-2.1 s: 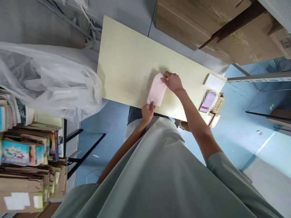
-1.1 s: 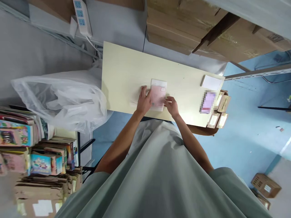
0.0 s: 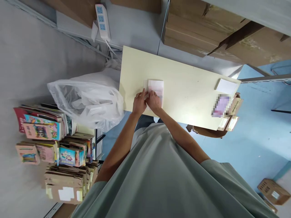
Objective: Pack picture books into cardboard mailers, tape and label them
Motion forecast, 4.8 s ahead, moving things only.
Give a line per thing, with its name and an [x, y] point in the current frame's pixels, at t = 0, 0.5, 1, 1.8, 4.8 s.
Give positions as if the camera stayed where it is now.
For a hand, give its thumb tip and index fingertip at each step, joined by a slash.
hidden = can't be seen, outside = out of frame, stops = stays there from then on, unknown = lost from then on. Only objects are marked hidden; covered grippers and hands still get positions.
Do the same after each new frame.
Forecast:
pink book in white foam wrap: [156, 91] [155, 95] [146, 81] [136, 72] [136, 72]
left hand: [145, 100]/[146, 88] [148, 98]/[144, 96] [138, 84]/[139, 85] [127, 108]/[128, 103] outside
right hand: [149, 99]/[148, 96] [161, 100]/[161, 99] [154, 89]/[152, 89] [149, 107]/[149, 106] outside/[72, 191]

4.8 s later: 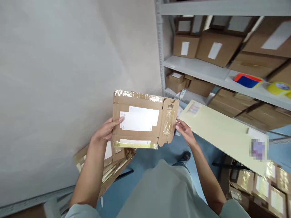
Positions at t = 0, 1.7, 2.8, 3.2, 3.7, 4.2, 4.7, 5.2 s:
brown cardboard mailer box with white labels: [145, 120] [229, 116] [230, 116] stops
left hand: [126, 118]/[128, 119] [222, 114]/[221, 111] [223, 111]/[217, 113] [224, 110]/[217, 113] [225, 110]/[217, 111] [223, 119]/[220, 115] [219, 117]/[217, 108] [218, 115]/[219, 113]
right hand: [176, 126]/[174, 120] [240, 124]/[240, 121] [247, 118]/[240, 120] [248, 119]/[240, 120] [250, 122]/[244, 124] [242, 127]/[243, 122] [243, 124]/[244, 124] [245, 123]/[241, 123]

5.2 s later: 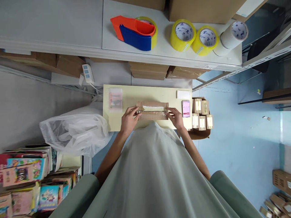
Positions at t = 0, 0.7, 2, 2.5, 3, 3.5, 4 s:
orange and blue tape dispenser: [135, 33] [135, 33] [135, 33] [137, 31] [142, 79] [150, 108] [148, 117]
left hand: [140, 113]/[140, 108] [138, 112]/[141, 111] [126, 66]/[130, 62] [105, 66]/[113, 62] [99, 90]/[100, 77] [117, 109]/[122, 104] [116, 120]/[121, 117]
right hand: [166, 112]/[165, 109] [166, 111]/[165, 110] [147, 64]/[153, 50] [126, 37]/[140, 26] [135, 89]/[148, 77] [142, 120]/[154, 109] [142, 129]/[152, 116]

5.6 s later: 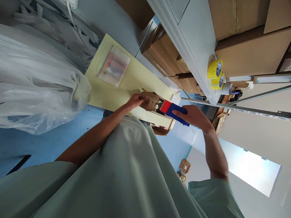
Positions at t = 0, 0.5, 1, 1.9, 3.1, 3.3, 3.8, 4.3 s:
brown cardboard mailer box with white labels: [152, 102] [152, 103] [155, 105] [157, 108] [155, 106] [152, 106] [148, 101] [152, 99]
orange and blue tape dispenser: [174, 111] [174, 112] [171, 114] [176, 120] [172, 115] [176, 117] [174, 115] [172, 110]
left hand: [149, 98]/[145, 101] [149, 106]/[146, 96] [155, 115]/[159, 97] [151, 111]/[155, 104] [154, 102]/[152, 102] [149, 98]/[147, 98] [145, 94]/[143, 94] [148, 94]/[145, 95]
right hand: [171, 110]/[181, 118] [171, 112]/[182, 119] [168, 114]/[177, 118] [173, 119]/[181, 126] [170, 113]/[170, 114] [175, 117]/[177, 120] [173, 114]/[174, 117] [168, 110]/[169, 111]

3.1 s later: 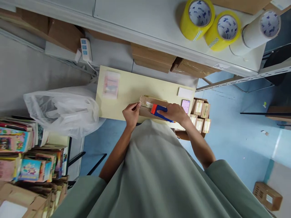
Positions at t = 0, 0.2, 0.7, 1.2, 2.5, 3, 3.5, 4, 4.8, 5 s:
brown cardboard mailer box with white labels: [151, 107] [149, 107] [143, 104] [145, 101] [141, 100] [141, 100] [141, 100] [140, 101] [149, 96] [148, 97]
orange and blue tape dispenser: [162, 113] [167, 114] [175, 112] [171, 106] [171, 105] [169, 78] [137, 2] [141, 6] stops
left hand: [140, 103]/[140, 104] [132, 101]/[133, 101] [126, 98]/[127, 98] [129, 97]/[130, 98] [153, 109]/[160, 91] [156, 99]/[156, 74] [125, 39]/outside [121, 93]/[118, 88] [129, 104]/[132, 103] [130, 111]/[133, 109]
right hand: [158, 111]/[166, 111] [165, 114]/[174, 118] [172, 112]/[179, 114] [165, 107]/[171, 108] [165, 106]/[170, 107] [166, 83]/[174, 80] [138, 14]/[145, 5] [154, 86]/[164, 80] [160, 107]/[161, 109] [159, 113]/[158, 115]

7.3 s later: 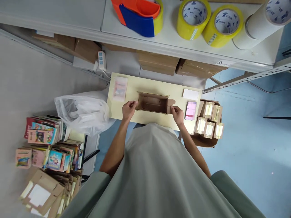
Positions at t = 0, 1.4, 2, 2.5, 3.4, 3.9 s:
pink book in white foam wrap: [120, 88] [118, 85] [110, 79] [121, 90] [153, 99] [144, 106]
left hand: [137, 101]/[136, 103] [128, 93]/[121, 87] [112, 87]/[112, 88] [117, 95]/[123, 92] [145, 111]/[146, 105] [146, 115]/[135, 95]
right hand: [171, 105]/[170, 109] [169, 117]/[174, 119] [157, 105]/[161, 105] [129, 103]/[135, 96] [166, 108]/[163, 104] [159, 110]/[154, 106]

